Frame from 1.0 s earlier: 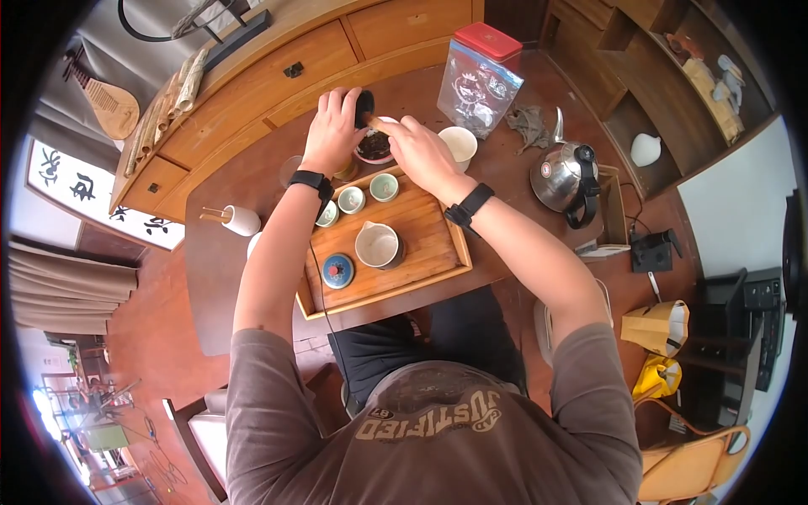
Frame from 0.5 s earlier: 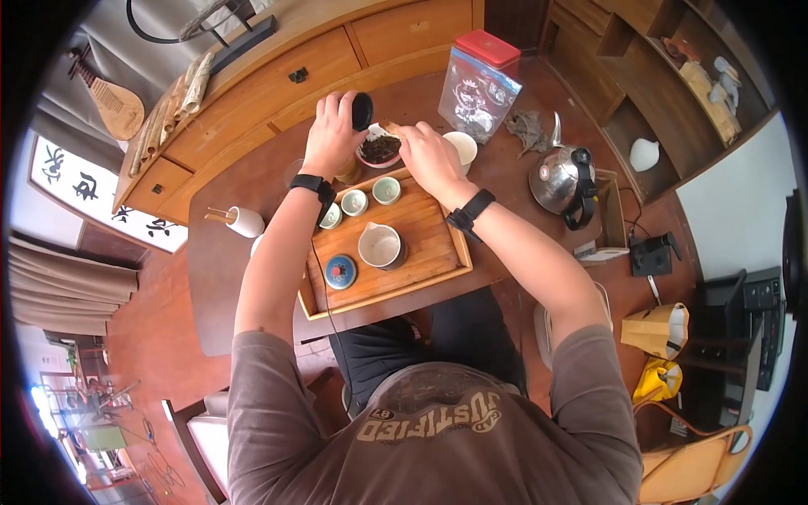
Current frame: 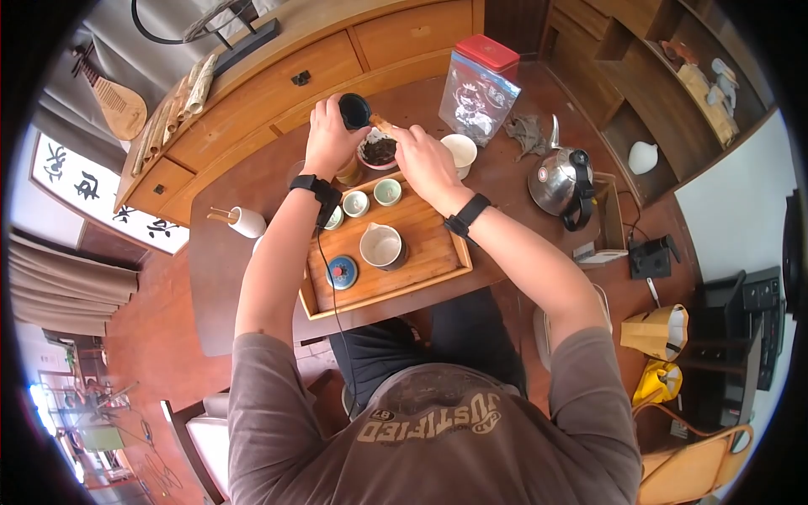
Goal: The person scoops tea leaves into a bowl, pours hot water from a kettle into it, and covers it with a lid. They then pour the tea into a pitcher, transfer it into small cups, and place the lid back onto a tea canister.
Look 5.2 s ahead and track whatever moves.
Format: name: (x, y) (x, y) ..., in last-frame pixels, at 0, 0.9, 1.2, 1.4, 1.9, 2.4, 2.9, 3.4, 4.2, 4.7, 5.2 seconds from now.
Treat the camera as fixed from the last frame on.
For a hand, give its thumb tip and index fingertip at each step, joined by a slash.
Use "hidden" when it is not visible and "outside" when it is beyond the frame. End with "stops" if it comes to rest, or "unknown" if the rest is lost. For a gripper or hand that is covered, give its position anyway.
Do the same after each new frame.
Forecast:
dark blue ceramic infuser cup: (352, 112) (363, 119) (359, 118) (360, 119) (361, 119) (363, 119) (361, 120) (343, 121) (339, 217) (375, 241) (378, 243)
wooden tea scoop: (383, 125) (383, 129) (392, 138) (389, 126) (392, 129) (394, 138) (400, 126) (398, 132) (393, 146) (392, 145) (390, 161)
left hand: (365, 130)/(340, 94) (363, 137)/(360, 99) (362, 136)/(359, 98) (362, 136)/(359, 98) (365, 136)/(358, 98) (363, 136)/(362, 99) (366, 138)/(359, 99) (360, 133)/(336, 109) (354, 240)/(331, 204) (392, 262)/(353, 227) (392, 263)/(355, 230)
right hand: (402, 148)/(398, 132) (393, 145)/(385, 131) (399, 149)/(396, 137) (397, 142)/(394, 127) (400, 139)/(400, 131) (403, 144)/(405, 144) (407, 131)/(405, 129) (407, 138)/(407, 138) (400, 147)/(403, 149) (398, 150)/(399, 143) (392, 180)/(391, 159)

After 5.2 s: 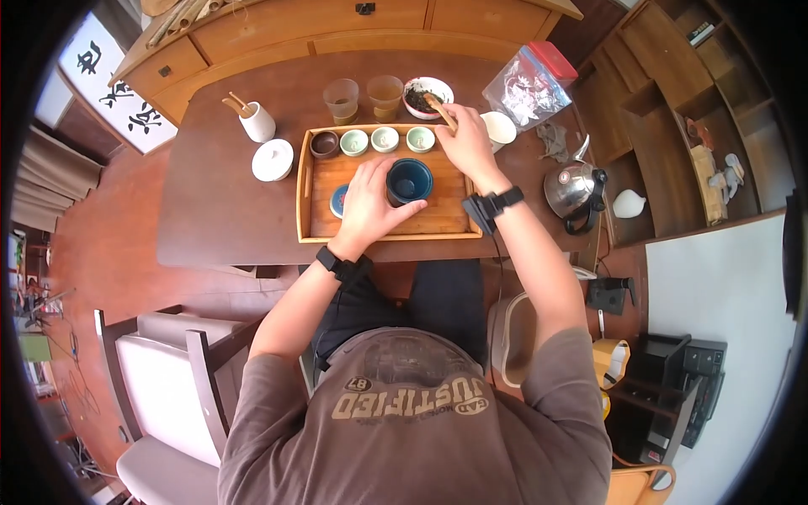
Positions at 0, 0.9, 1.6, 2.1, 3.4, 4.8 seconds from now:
blue lid with red knob: (340, 201) (340, 201) (349, 201) (352, 187) (408, 180) (408, 180)
left hand: (421, 203)/(396, 159) (404, 198)/(384, 161) (347, 207)/(344, 197) (349, 192)/(347, 184) (408, 204)/(387, 167) (361, 212)/(354, 198)
right hand: (440, 128)/(445, 109) (490, 215)/(495, 201) (488, 221)/(492, 207) (487, 220)/(490, 208) (484, 209)/(488, 194) (395, 201)/(409, 165)

